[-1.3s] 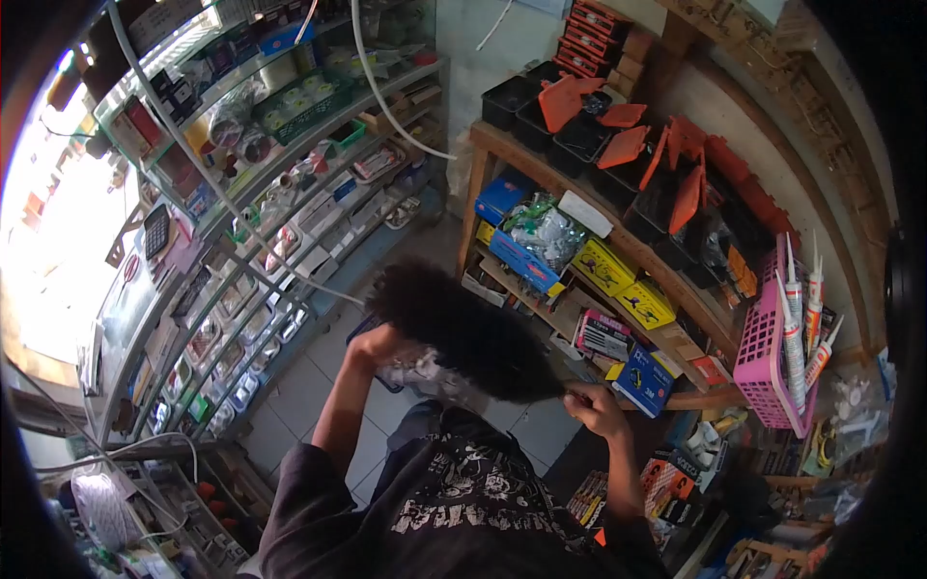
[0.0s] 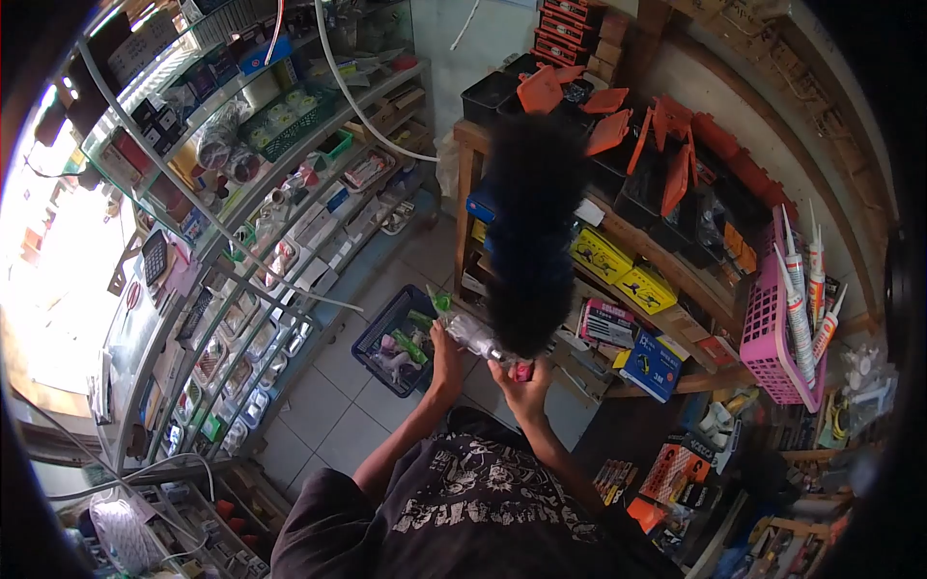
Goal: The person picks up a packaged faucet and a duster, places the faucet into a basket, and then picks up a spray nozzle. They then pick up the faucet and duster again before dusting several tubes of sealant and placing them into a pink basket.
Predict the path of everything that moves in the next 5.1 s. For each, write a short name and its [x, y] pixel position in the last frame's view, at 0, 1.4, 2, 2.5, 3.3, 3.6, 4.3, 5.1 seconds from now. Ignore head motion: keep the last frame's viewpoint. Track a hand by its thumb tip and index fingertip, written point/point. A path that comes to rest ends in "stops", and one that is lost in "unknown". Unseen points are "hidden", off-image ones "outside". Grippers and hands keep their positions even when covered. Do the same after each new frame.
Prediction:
black feather duster with pink handle: [530, 239] [441, 356] [452, 337] [479, 302] [489, 329] [469, 322] [463, 301] [452, 328]
white faucet in clear bag with green header: [471, 333] [394, 256] [393, 245] [425, 304] [464, 379] [470, 387] [420, 288] [428, 248]
left hand: [434, 324]/[451, 316] [362, 267]/[382, 244] [367, 270]/[389, 249] [405, 281]/[429, 266] [438, 326]/[462, 325] [452, 348]/[458, 356] [414, 279]/[445, 274] [380, 277]/[402, 266]
right hand: [498, 362]/[517, 345] [525, 411]/[520, 396] [529, 410]/[522, 393] [537, 387]/[530, 378] [578, 370]/[573, 359] [561, 361]/[557, 352] [500, 366]/[498, 365] [517, 396]/[519, 404]

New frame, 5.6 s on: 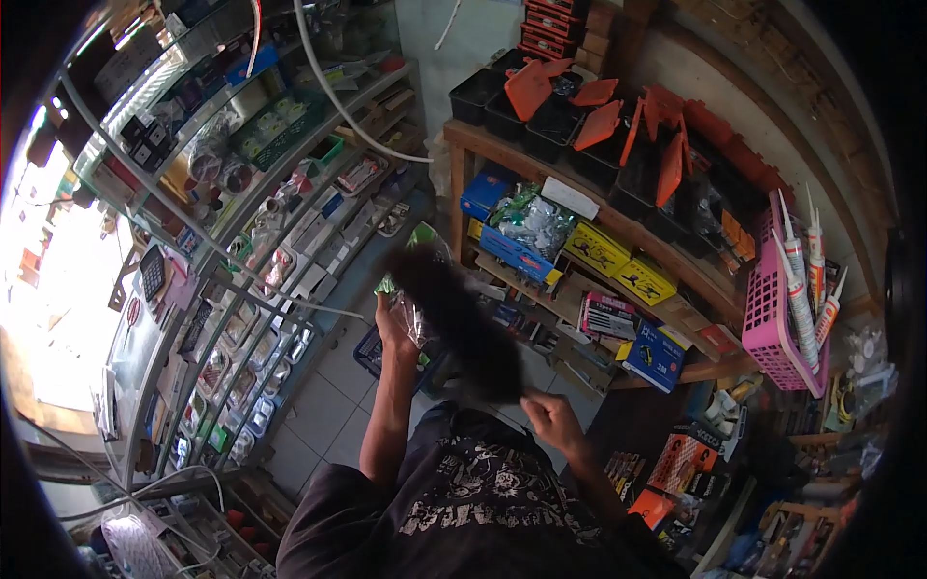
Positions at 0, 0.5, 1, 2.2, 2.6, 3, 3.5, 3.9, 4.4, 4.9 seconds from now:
black feather duster with pink handle: [463, 327] [704, 245] [708, 211] hidden hidden hidden hidden hidden hidden hidden
white faucet in clear bag with green header: [411, 297] [428, 293] [427, 310] [461, 253] [479, 212] [515, 188] hidden hidden hidden hidden
left hand: [382, 288]/[409, 277] [380, 295]/[416, 286] [382, 303]/[414, 295] [438, 263]/[437, 248] [455, 214]/[457, 207] [491, 180]/[499, 179] unknown
right hand: [526, 400]/[531, 407] [682, 333]/[666, 345] [726, 264]/[706, 262] [502, 266]/[513, 248] [525, 233]/[531, 213] [526, 231]/[533, 213] unknown

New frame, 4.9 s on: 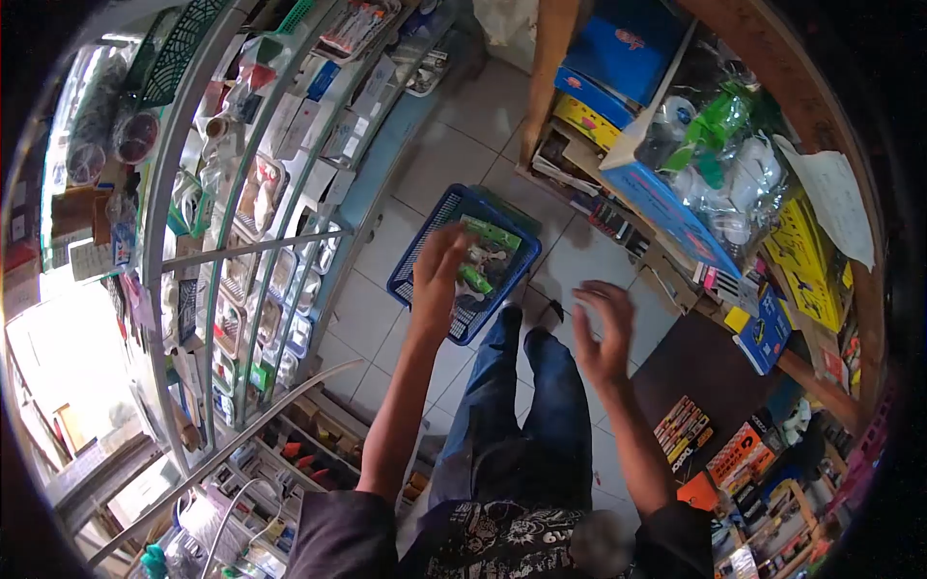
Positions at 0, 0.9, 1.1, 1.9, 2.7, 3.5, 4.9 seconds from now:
black feather duster with pink handle: hidden hidden hidden hidden hidden [794, 432] [645, 425]
white faucet in clear bag with green header: [471, 282] [448, 282] [439, 285] [565, 411] [673, 468] [661, 406] [548, 463]
left hand: [463, 247]/[465, 234] [443, 289]/[423, 281] [428, 283]/[426, 283] [542, 422]/[558, 400] [649, 508]/[678, 465] [587, 460]/[676, 420] [491, 517]/[560, 454]
right hand: [574, 310]/[574, 295] [470, 288]/[476, 286] [448, 298]/[450, 292] [628, 404]/[613, 397] [828, 497]/[826, 456] [709, 555]/[700, 548] [670, 523]/[665, 518]

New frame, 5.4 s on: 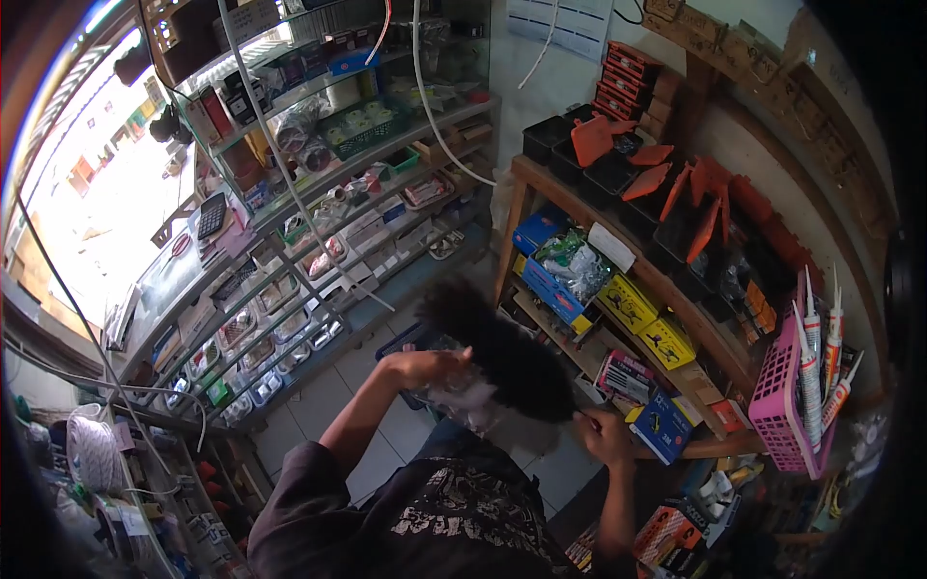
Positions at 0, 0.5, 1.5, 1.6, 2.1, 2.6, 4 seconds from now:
black feather duster with pink handle: [507, 356] [491, 344] [472, 336] [480, 325] [528, 315] [474, 336] [544, 286]
white faucet in clear bag with green header: [471, 398] [484, 406] [498, 270] [515, 280] [476, 286] [493, 259] [479, 290]
left hand: [457, 368]/[467, 366] [450, 363]/[463, 359] [444, 281]/[478, 286] [463, 297]/[493, 298] [434, 274]/[465, 269] [437, 278]/[461, 266] [421, 281]/[457, 277]
right hand: [580, 416]/[581, 415] [570, 403]/[573, 407] [515, 422]/[514, 431] [518, 414]/[517, 424] [539, 415]/[538, 432] [529, 422]/[531, 430] [555, 383]/[551, 399]

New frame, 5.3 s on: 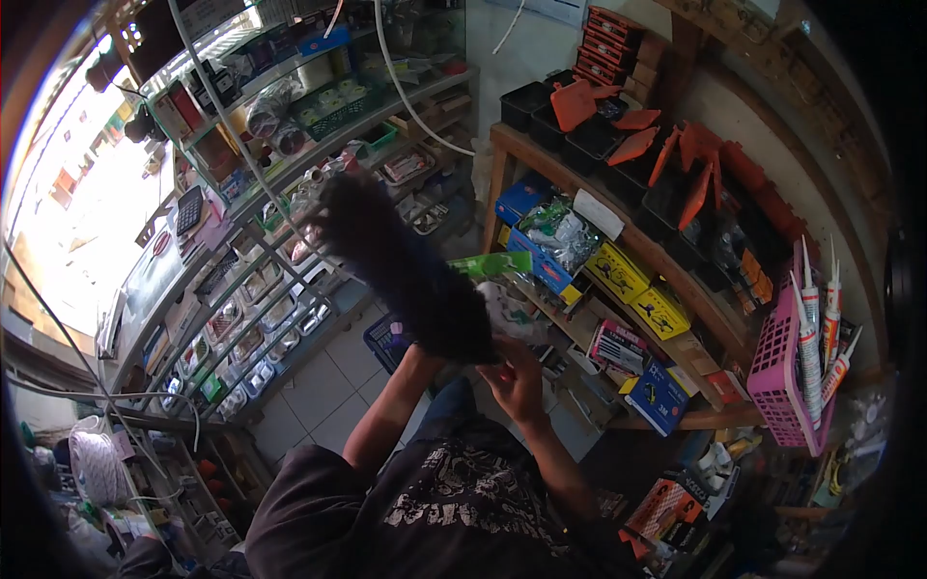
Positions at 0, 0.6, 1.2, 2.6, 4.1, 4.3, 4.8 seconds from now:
black feather duster with pink handle: [406, 275] [487, 307] [491, 304] [528, 309] [511, 298] [498, 302] [480, 305]
white faucet in clear bag with green header: [504, 301] [534, 255] [541, 280] [473, 301] [459, 268] [436, 258] [509, 271]
left hand: [446, 283]/[470, 283] [447, 266]/[480, 263] [473, 297]/[487, 286] [424, 259]/[449, 275] [435, 258]/[461, 255] [438, 258]/[468, 252] [451, 277]/[480, 278]
right hand: [486, 362]/[492, 341] [516, 401]/[512, 414] [519, 403]/[516, 414] [578, 385]/[584, 404] [521, 394]/[518, 404] [525, 398]/[522, 409] [519, 394]/[517, 407]

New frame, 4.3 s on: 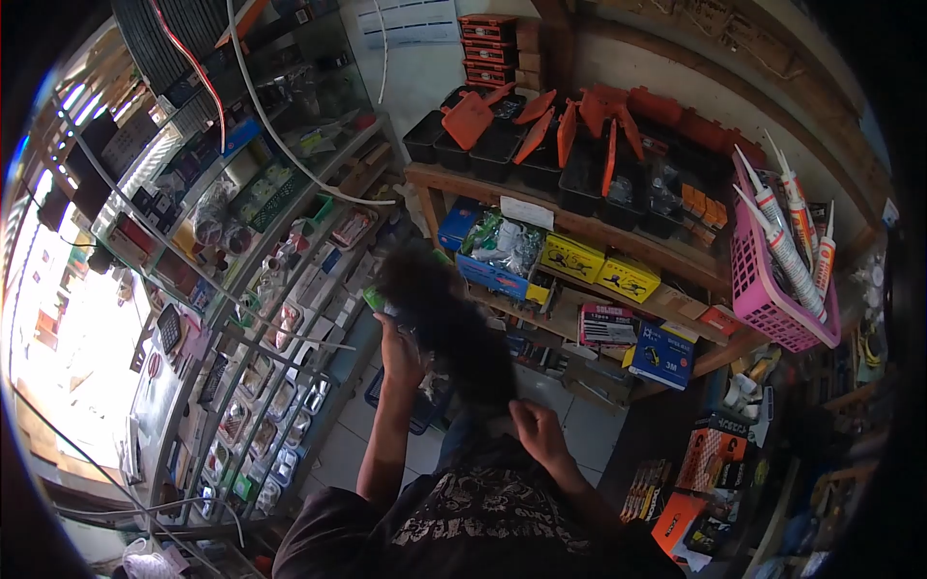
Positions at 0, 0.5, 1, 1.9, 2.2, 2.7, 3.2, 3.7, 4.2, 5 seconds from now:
black feather duster with pink handle: [455, 330] [437, 339] [495, 343] [662, 185] [659, 187] hidden hidden hidden hidden hidden
white faucet in clear bag with green header: [385, 310] [458, 298] [377, 300] [441, 326] [493, 332] [576, 271] [555, 199] [548, 199] [534, 204] hidden
left hand: [386, 310]/[413, 294] [406, 322]/[435, 313] [334, 314]/[358, 295] [425, 337]/[426, 324] [471, 331]/[475, 323] [491, 282]/[486, 263] [487, 281]/[481, 256] [472, 246]/[465, 227] [507, 197]/[510, 184] [470, 214]/[469, 195]
right hand: [511, 408]/[515, 419] [501, 407]/[507, 419] [554, 413]/[554, 425] [682, 258]/[660, 255] [528, 353]/[530, 339] [588, 293]/[584, 286] [582, 216]/[572, 206] [579, 209]/[569, 208] [578, 212]/[570, 213] [569, 251]/[577, 245]

